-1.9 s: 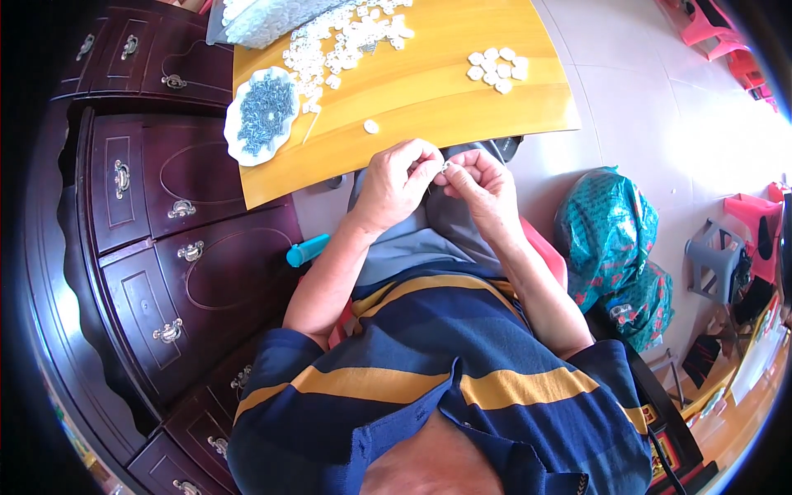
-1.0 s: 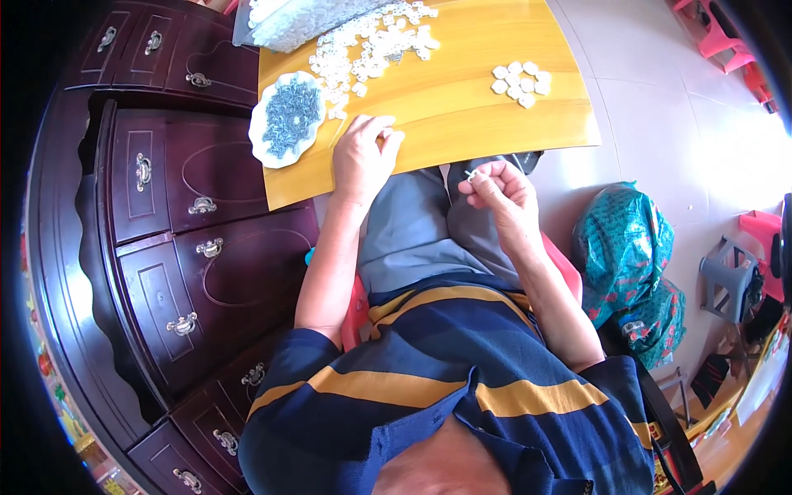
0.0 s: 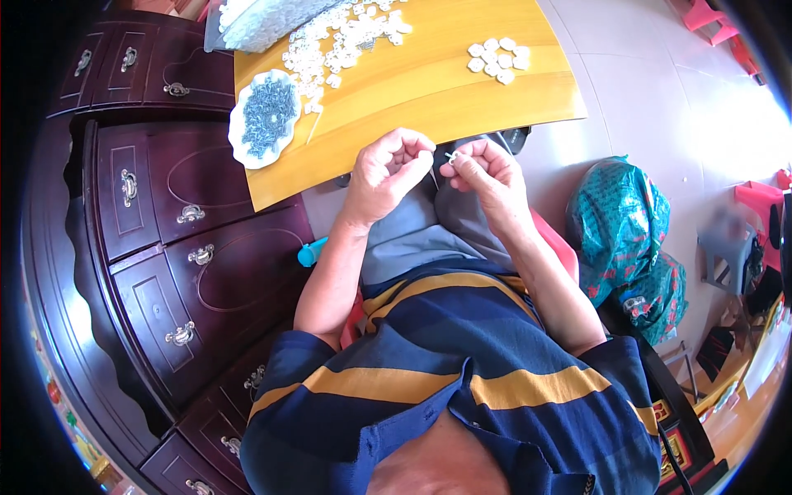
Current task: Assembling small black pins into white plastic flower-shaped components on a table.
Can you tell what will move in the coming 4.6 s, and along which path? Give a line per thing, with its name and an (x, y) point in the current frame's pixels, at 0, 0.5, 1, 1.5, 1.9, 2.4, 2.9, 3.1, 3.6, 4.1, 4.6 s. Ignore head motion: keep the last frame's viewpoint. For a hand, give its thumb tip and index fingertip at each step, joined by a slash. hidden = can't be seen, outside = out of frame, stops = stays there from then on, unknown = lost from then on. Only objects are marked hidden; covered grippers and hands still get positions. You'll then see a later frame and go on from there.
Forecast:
small white plastic insert with pin: (452, 157) (468, 150) (465, 150) (454, 153) (449, 159) (452, 159) hidden hidden hidden hidden hidden
rounded white plastic shell: hidden (480, 199) (466, 183) (451, 165) (438, 151) (447, 157) (448, 159) (449, 158) (451, 158) stops
left hand: (427, 160)/(430, 148) (477, 202)/(479, 193) (488, 207)/(488, 198) (428, 147)/(430, 138) (430, 152)/(434, 141) (438, 156)/(444, 148) (439, 156)/(443, 150) (440, 157)/(444, 151) (447, 164)/(451, 147) (459, 168)/(457, 146) (456, 162)/(460, 147)
right hand: (460, 156)/(456, 155) (478, 148)/(472, 149) (475, 149)/(471, 151) (464, 152)/(460, 153) (458, 156)/(454, 157) (457, 158)/(452, 158) (456, 160)/(450, 162) (457, 160)/(450, 160) (457, 158)/(448, 161) (468, 153)/(456, 157) (468, 151)/(454, 159)

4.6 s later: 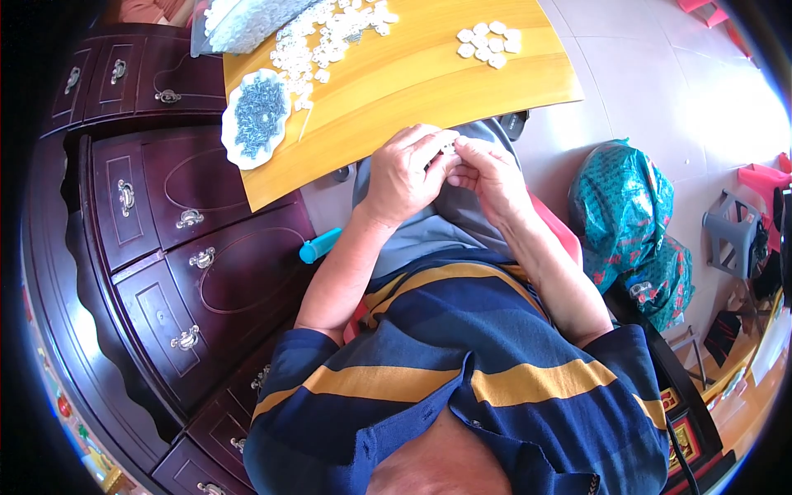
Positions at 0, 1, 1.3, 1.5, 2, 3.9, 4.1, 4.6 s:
rounded white plastic shell: (448, 148) (443, 76) (441, 57) stops
left hand: (451, 152)/(454, 136) (427, 106)/(428, 101) (445, 71)/(444, 63) (442, 73)/(438, 55) (436, 102)/(434, 88) (397, 66)/(392, 58) (394, 64)/(393, 58) (411, 89)/(409, 89)
right hand: (463, 140)/(449, 149) (498, 134)/(494, 95) unknown

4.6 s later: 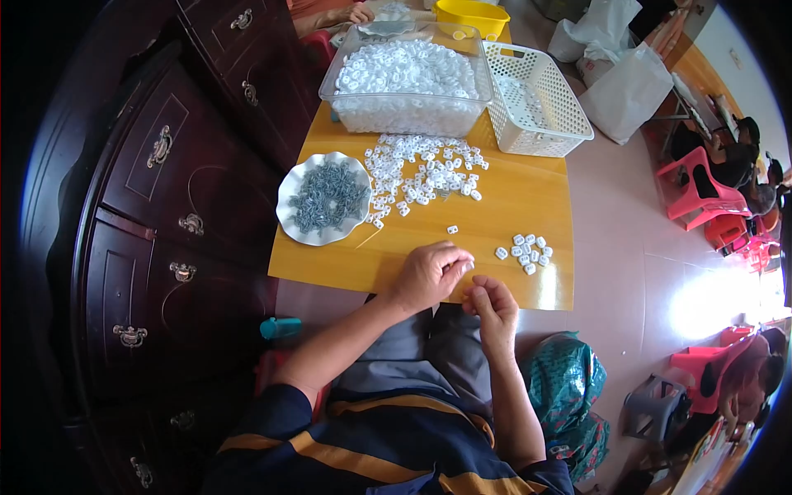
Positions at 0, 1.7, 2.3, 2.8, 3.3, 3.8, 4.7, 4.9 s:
small white plastic insert with pin: (470, 264) (449, 330) stops
left hand: (469, 263)/(467, 262) (425, 256)/(425, 241) (424, 302)/(424, 284) (425, 303)/(427, 300) (445, 324)/(447, 320) (446, 323)/(450, 314) stops
right hand: (478, 288)/(473, 282) (456, 329)/(451, 323) (457, 327)/(452, 322) (458, 327)/(452, 322) (460, 326)/(460, 316) (457, 328)/(460, 325) stops

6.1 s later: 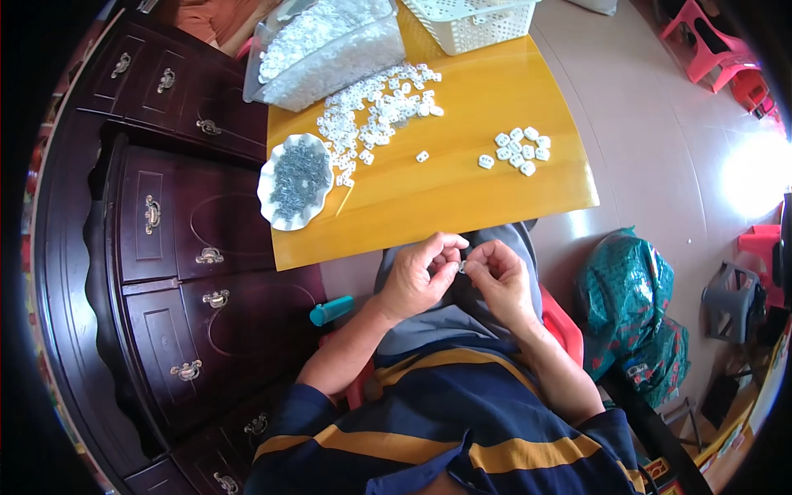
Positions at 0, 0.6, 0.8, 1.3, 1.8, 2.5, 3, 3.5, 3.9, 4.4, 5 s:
rounded white plastic shell: hidden hidden (405, 167) (435, 220) (442, 240) (455, 253) (463, 260) (463, 263) (467, 262) (469, 262) (474, 258)
left hand: (454, 264)/(462, 245) (392, 163)/(383, 138) (405, 177)/(403, 162) (431, 223)/(434, 217) (445, 246)/(446, 232) (455, 259)/(461, 243) (460, 263)/(468, 247) (463, 269)/(472, 249) (475, 269)/(477, 241) (472, 270)/(476, 247) (479, 265)/(481, 247)
right hand: (467, 263)/(473, 263) (477, 257)/(476, 250) (477, 257)/(474, 252) (477, 257)/(475, 253) (477, 258)/(474, 254) (475, 259)/(472, 256) (473, 261)/(472, 258) (470, 261)/(465, 263) (478, 255)/(470, 259) (481, 254)/(470, 260) (487, 251)/(475, 260)

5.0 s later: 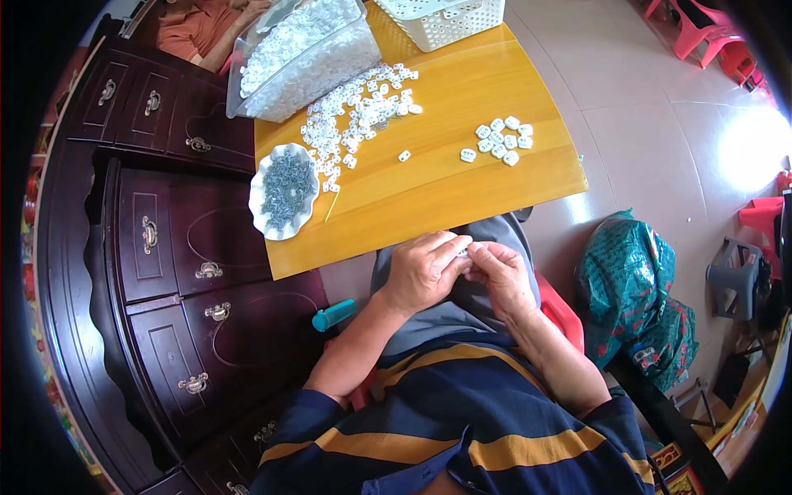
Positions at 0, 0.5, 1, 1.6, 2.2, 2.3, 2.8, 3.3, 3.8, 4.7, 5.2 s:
rounded white plastic shell: (463, 251) (464, 249) (466, 248) (469, 247) (466, 247) (466, 246) (468, 242) (478, 167) (489, 160) stops
left hand: (467, 258)/(467, 240) (469, 253)/(470, 237) (466, 251)/(472, 238) (467, 249)/(472, 233) (470, 250)/(473, 237) (470, 250)/(473, 237) (468, 248)/(472, 233) (470, 182)/(471, 158) (442, 128)/(410, 90) (390, 174)/(389, 146) (395, 152)/(404, 128)

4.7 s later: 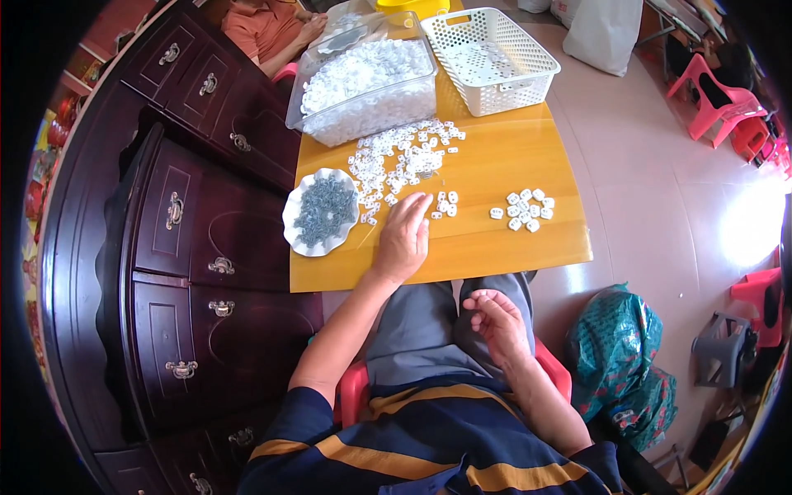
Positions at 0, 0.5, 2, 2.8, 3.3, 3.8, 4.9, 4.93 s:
small white two-hole plastic insert: (437, 214) (437, 214) hidden hidden hidden (441, 271) (462, 272) (465, 270)
left hand: (424, 220)/(429, 195) (430, 201)/(443, 181) (422, 265)/(420, 245) (427, 287)/(428, 284) (417, 272)/(414, 271) (431, 271)/(433, 267) (439, 250)/(441, 243) (437, 242)/(438, 234)
right hand: (484, 295)/(476, 295) (482, 299)/(476, 298) (440, 235)/(441, 229) (437, 248)/(442, 247) (438, 251)/(442, 245) (446, 270)/(445, 271) (465, 271)/(464, 269) (469, 270)/(469, 268)

